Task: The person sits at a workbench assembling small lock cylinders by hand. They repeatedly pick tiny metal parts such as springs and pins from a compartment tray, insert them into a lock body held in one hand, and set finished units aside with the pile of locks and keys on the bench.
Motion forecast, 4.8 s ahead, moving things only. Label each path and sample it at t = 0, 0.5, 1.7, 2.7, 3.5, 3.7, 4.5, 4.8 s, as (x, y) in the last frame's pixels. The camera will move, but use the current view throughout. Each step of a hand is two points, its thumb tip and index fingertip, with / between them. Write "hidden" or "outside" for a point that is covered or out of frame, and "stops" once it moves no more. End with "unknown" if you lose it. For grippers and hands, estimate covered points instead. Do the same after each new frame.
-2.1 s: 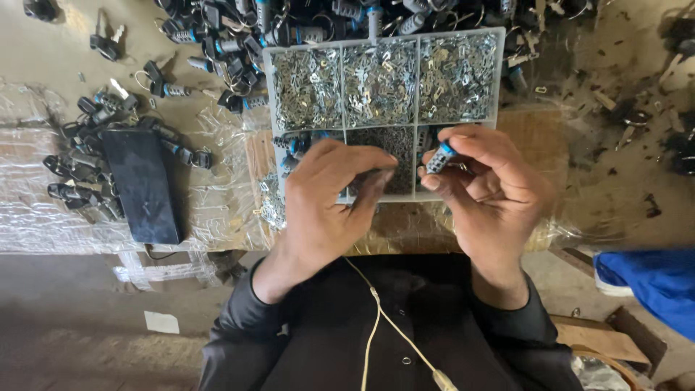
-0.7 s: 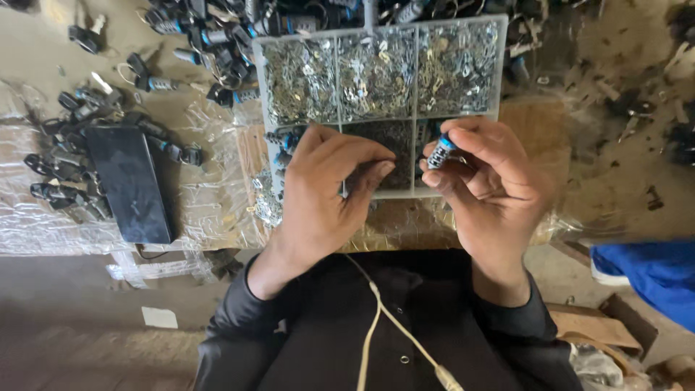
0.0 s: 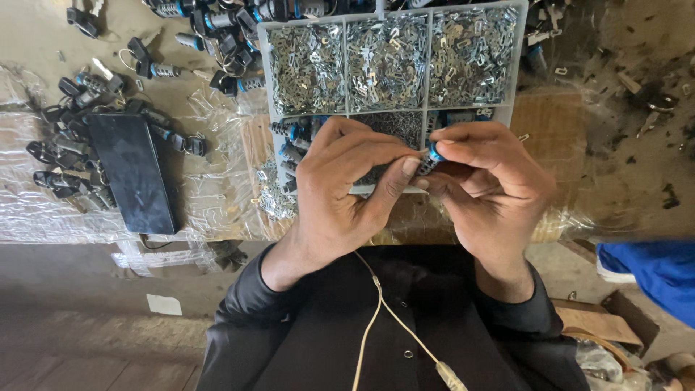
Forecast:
grey lock cylinder with blue cap: (430, 160) (436, 151) (435, 152) (420, 161) (431, 157) (430, 157) (424, 170) (417, 165)
left hand: (410, 165)/(407, 155) (407, 168)/(406, 155) (405, 160)/(412, 146) (403, 170)/(393, 158) (409, 155)/(400, 141) (410, 156)/(398, 144) (407, 168)/(388, 157) (406, 171)/(392, 148)
right hand: (424, 173)/(445, 147) (424, 173)/(453, 143) (430, 169)/(449, 141) (420, 177)/(435, 150) (423, 168)/(444, 149) (421, 168)/(445, 150) (410, 183)/(438, 166) (411, 174)/(430, 160)

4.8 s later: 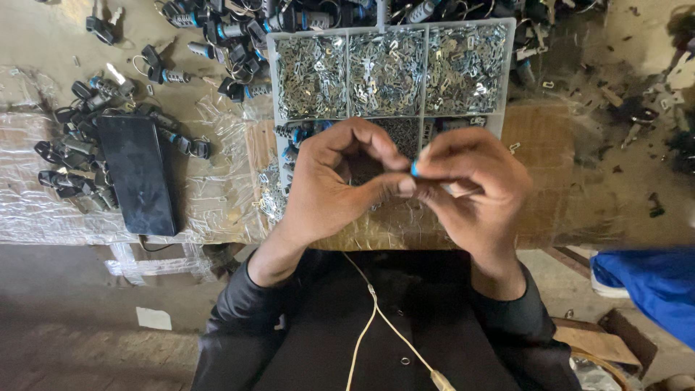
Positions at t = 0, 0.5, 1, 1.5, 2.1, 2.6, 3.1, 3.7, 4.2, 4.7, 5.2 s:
grey lock cylinder with blue cap: (414, 172) (432, 154) (443, 150) (435, 156) (421, 152) (424, 149) (418, 155) (421, 147) (416, 138) (504, 265) (478, 268)
left hand: (403, 177)/(390, 154) (397, 161)/(395, 142) (385, 155)/(381, 141) (394, 147)/(388, 141) (400, 163)/(395, 147) (389, 158)/(393, 135) (396, 165)/(390, 154) (380, 156)/(382, 145) (308, 155)/(314, 143) (633, 112)/(645, 94) unknown
right hand: (408, 181)/(427, 166) (416, 167)/(442, 140) (428, 161)/(453, 141) (420, 171)/(444, 145) (412, 164)/(432, 141) (415, 164)/(433, 138) (411, 164)/(429, 144) (414, 162)/(430, 131) (406, 162)/(426, 119) (487, 277)/(518, 262) (467, 280)/(490, 264)

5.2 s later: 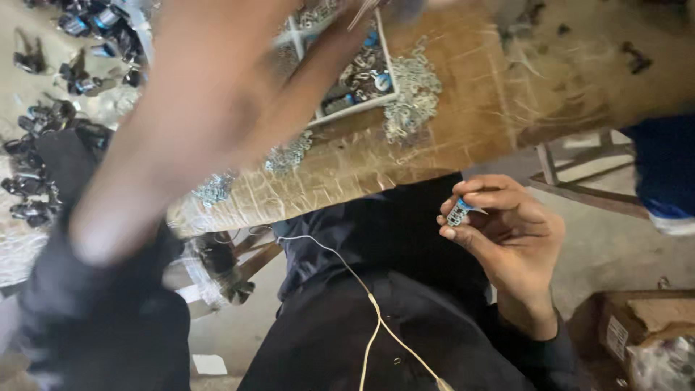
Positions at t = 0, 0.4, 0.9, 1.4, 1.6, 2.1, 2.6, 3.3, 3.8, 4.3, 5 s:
grey lock cylinder with blue cap: (458, 213) (539, 184) (514, 123) (513, 85) (506, 56) (564, 136) (345, 241) (365, 229) (372, 227) (380, 229) (347, 266)
black-headed keys on a ring: hidden (404, 239) (456, 162) (437, 147) stops
right hand: (452, 231)/(469, 204) (522, 205)/(561, 173) (488, 141)/(532, 110) (486, 109)/(529, 73) (483, 84)/(530, 42) (561, 178)/(602, 112) (354, 264)/(342, 229) (370, 250)/(365, 210) (374, 245)/(369, 206) (383, 245)/(379, 210) (351, 286)/(336, 251)

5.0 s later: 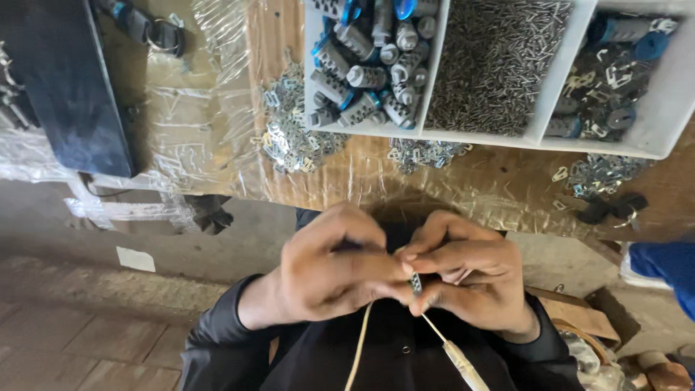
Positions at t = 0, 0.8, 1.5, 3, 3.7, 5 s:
grey lock cylinder with blue cap: (416, 280) (451, 268) (429, 247) (415, 300) (456, 266) (499, 286)
left hand: (399, 289)/(398, 269) (380, 221)/(392, 218) (413, 271)/(423, 261) (393, 292)/(404, 276) (382, 231)/(392, 224) (424, 245)/(453, 225)
right hand: (414, 302)/(408, 261) (452, 287)/(460, 252) (437, 269)/(437, 240) (420, 301)/(416, 274) (456, 285)/(464, 248) (489, 302)/(514, 276)

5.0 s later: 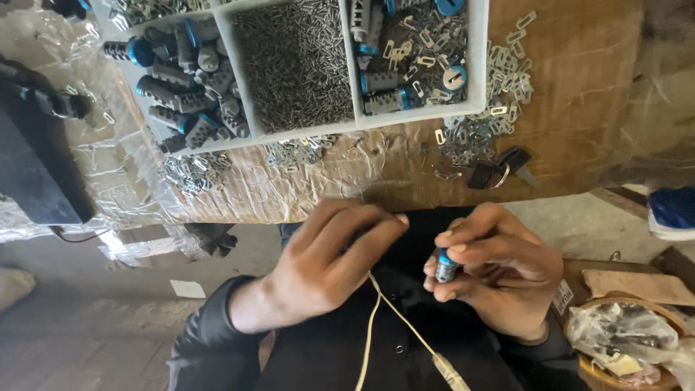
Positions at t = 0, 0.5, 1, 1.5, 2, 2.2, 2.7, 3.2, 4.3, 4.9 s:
grey lock cylinder with blue cap: (445, 266) (409, 248) (361, 270) (414, 248) (387, 240) (378, 234) (364, 277) (545, 225) (368, 273) hidden
black-headed keys on a ring: (498, 171) (498, 171) (498, 171) (498, 171) (498, 171) (498, 171) (498, 171) (498, 171) (303, 292) hidden
left hand: (368, 237)/(384, 213) (335, 254)/(328, 247) (335, 295)/(326, 277) (312, 216)/(281, 179) (304, 235)/(299, 233) (327, 245)/(324, 240) (355, 295)/(357, 253) (457, 213)/(464, 192) (322, 281)/(310, 286) outside
right hand: (441, 284)/(456, 254) (407, 264)/(413, 227) (371, 286)/(361, 255) (408, 261)/(412, 225) (387, 258)/(388, 220) (377, 251)/(380, 212) (375, 300)/(365, 268) (559, 235)/(569, 220) (379, 262)/(383, 244) (459, 38)/(445, 10)

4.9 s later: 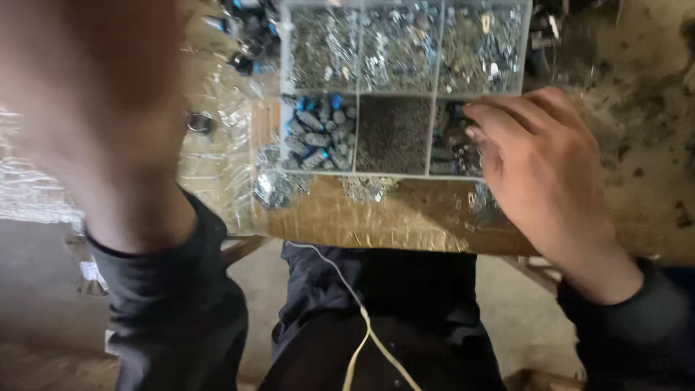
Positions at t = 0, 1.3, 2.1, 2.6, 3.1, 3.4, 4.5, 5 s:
grey lock cylinder with blue cap: (464, 111) (430, 118) (427, 124) (429, 121) (421, 122) (438, 101) (439, 104) (430, 109)
left hand: (196, 31)/(187, 3) (409, 147)/(405, 129) (413, 155)/(403, 145) (408, 156)/(380, 133) (417, 152)/(393, 125) (402, 149)/(404, 137) (399, 141)/(408, 120) (406, 148)/(395, 129)
right hand: (478, 143)/(472, 125) (433, 154)/(446, 122) (426, 164)/(443, 143) (437, 158)/(452, 133) (422, 150)/(430, 125) (444, 138)/(453, 106) (447, 140)/(458, 104) (441, 144)/(446, 114)

